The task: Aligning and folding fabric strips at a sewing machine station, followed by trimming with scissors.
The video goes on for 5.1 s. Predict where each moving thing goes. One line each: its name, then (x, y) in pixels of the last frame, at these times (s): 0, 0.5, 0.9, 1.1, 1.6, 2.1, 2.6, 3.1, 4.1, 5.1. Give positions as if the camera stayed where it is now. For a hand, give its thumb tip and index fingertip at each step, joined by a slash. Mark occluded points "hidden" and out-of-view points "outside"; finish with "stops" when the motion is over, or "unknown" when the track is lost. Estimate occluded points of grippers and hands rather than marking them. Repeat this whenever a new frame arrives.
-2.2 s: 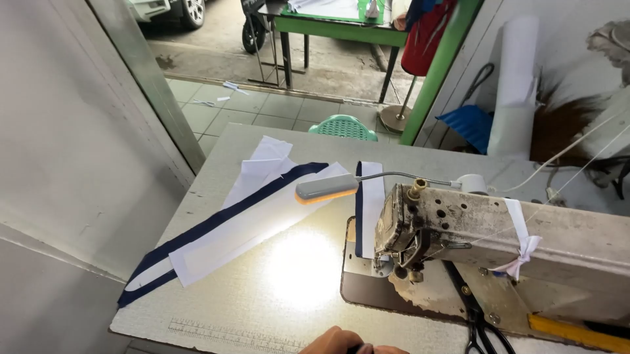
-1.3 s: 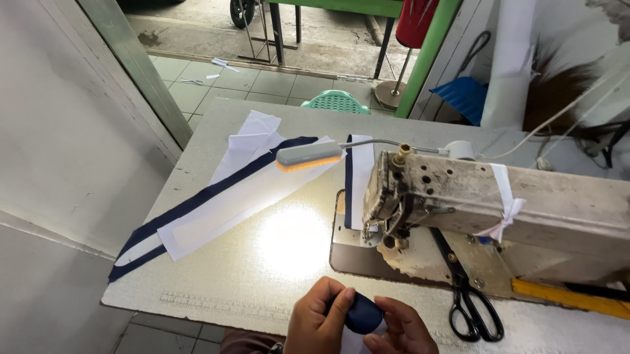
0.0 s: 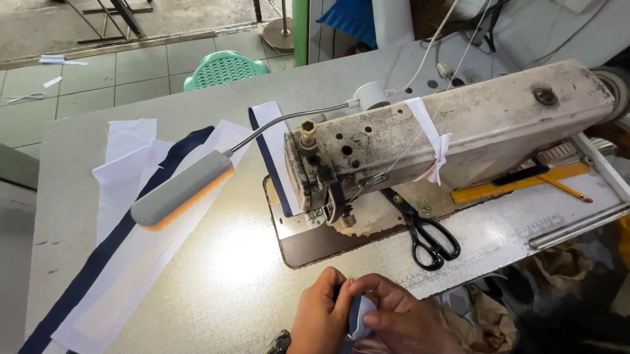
white and navy fabric cuff strip: (361, 319) (333, 310) (255, 326) (255, 327) (316, 315) (350, 321) (357, 322) (355, 318) (305, 312) (337, 318)
black tailor scissors: (417, 226) (417, 226) (405, 207) (410, 226) (386, 317) (392, 319) (387, 322) (387, 315) (386, 276) (438, 233)
left hand: (351, 283)/(341, 297) (314, 294)/(315, 295) (210, 300)/(220, 292) (214, 297)/(225, 292) (289, 283)/(296, 281) (326, 295)/(339, 293) (342, 303)/(353, 311) (340, 298)/(350, 299) (282, 278)/(302, 280) (331, 326)/(331, 299)
right hand: (365, 317)/(352, 283) (345, 298)/(346, 263) (394, 211)/(406, 191) (406, 237)/(409, 221) (401, 302)/(408, 342) (389, 310)/(401, 335) (378, 327)/(369, 320) (378, 320)/(379, 314) (393, 290)/(394, 269) unknown

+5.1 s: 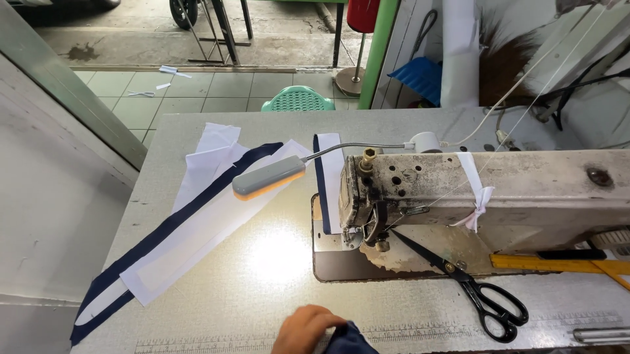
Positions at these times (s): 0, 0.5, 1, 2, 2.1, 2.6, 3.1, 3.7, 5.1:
white and navy fabric cuff strip: (348, 341) (289, 329) (319, 344) (351, 347) (352, 343) (358, 337) (353, 338) (345, 342) (341, 336)
left hand: (341, 347)/(346, 322) (290, 317)/(280, 295) (314, 330)/(324, 308) (334, 347)/outside (334, 350)/(341, 347) (351, 350)/(356, 339) outside outside/(356, 346) (349, 327)/(353, 315)

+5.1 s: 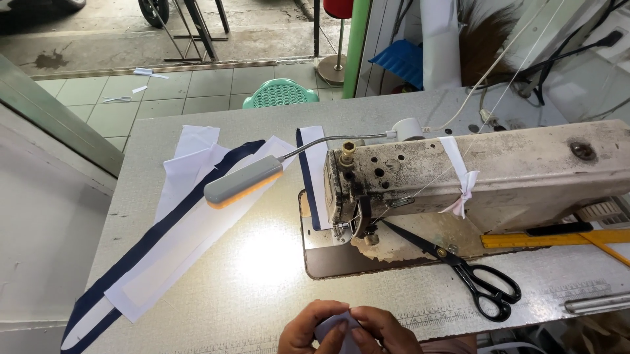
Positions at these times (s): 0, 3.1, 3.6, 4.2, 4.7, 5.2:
white and navy fabric cuff strip: (338, 332) (322, 305) (328, 305) (343, 276) (339, 273) (335, 262)
left hand: (345, 324)/(348, 311) (312, 274)/(307, 283) (323, 290)/(331, 282) (335, 249)/(324, 260) (336, 286)/(330, 262) (334, 277)/(323, 250)
right hand: (358, 331)/(352, 319) outside (342, 266)/(337, 264) (346, 255)/(359, 260) (345, 274)/(347, 251) (343, 260)/(345, 238)

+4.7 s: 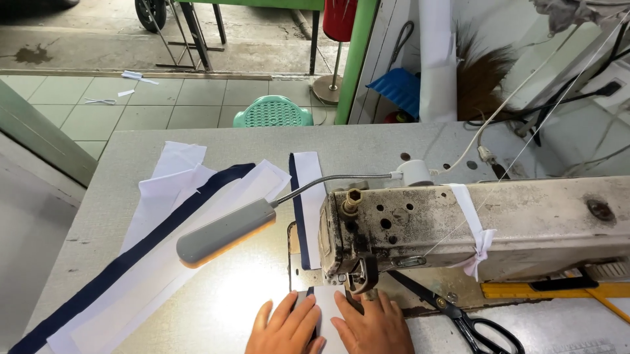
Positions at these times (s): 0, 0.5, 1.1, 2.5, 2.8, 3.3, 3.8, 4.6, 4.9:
white and navy fabric cuff strip: (329, 321) (324, 306) (323, 303) (331, 353) (328, 351) (329, 338) (331, 347) (334, 345) outside
left hand: (324, 336)/(319, 308) (323, 325)/(312, 292) (324, 322)/(313, 286) outside outside (309, 344)/(306, 309) (318, 353)/(315, 311) (317, 344)/(318, 309) outside/(313, 321)
right hand: (334, 321)/(338, 294) (333, 304)/(336, 278) (333, 300)/(335, 275) unknown

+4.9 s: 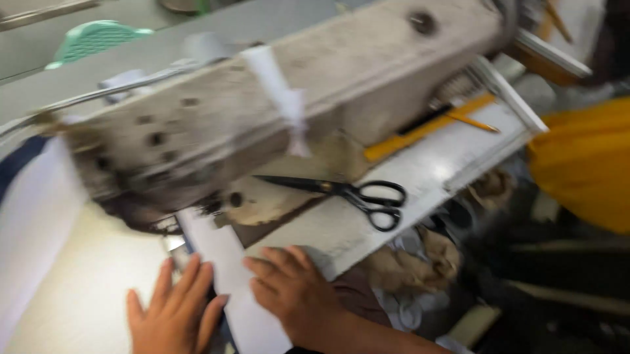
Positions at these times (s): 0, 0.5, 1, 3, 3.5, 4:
white and navy fabric cuff strip: (234, 285) (236, 275) (238, 265) (220, 272) (220, 268) (206, 244)

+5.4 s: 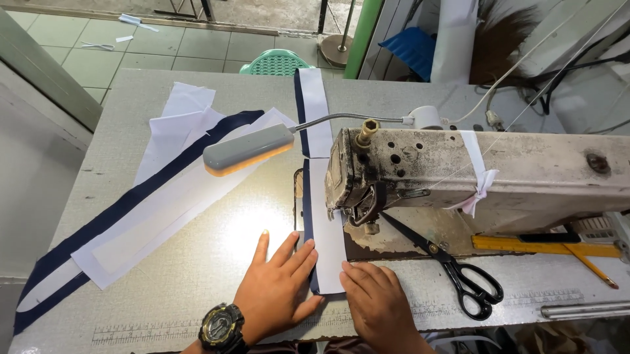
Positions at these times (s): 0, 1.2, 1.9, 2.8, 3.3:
white and navy fabric cuff strip: (326, 228) (324, 219) (323, 205) (321, 220) (321, 220)
left hand: (324, 299)/(316, 253) (331, 277)/(320, 234) (338, 206)/(333, 199) (327, 294)/(328, 305) (336, 264)/(332, 230)
right hand: (354, 291)/(340, 274) (343, 283)/(338, 264) (350, 278)/(348, 264) (363, 273)/(352, 256) (329, 277)/(335, 303)

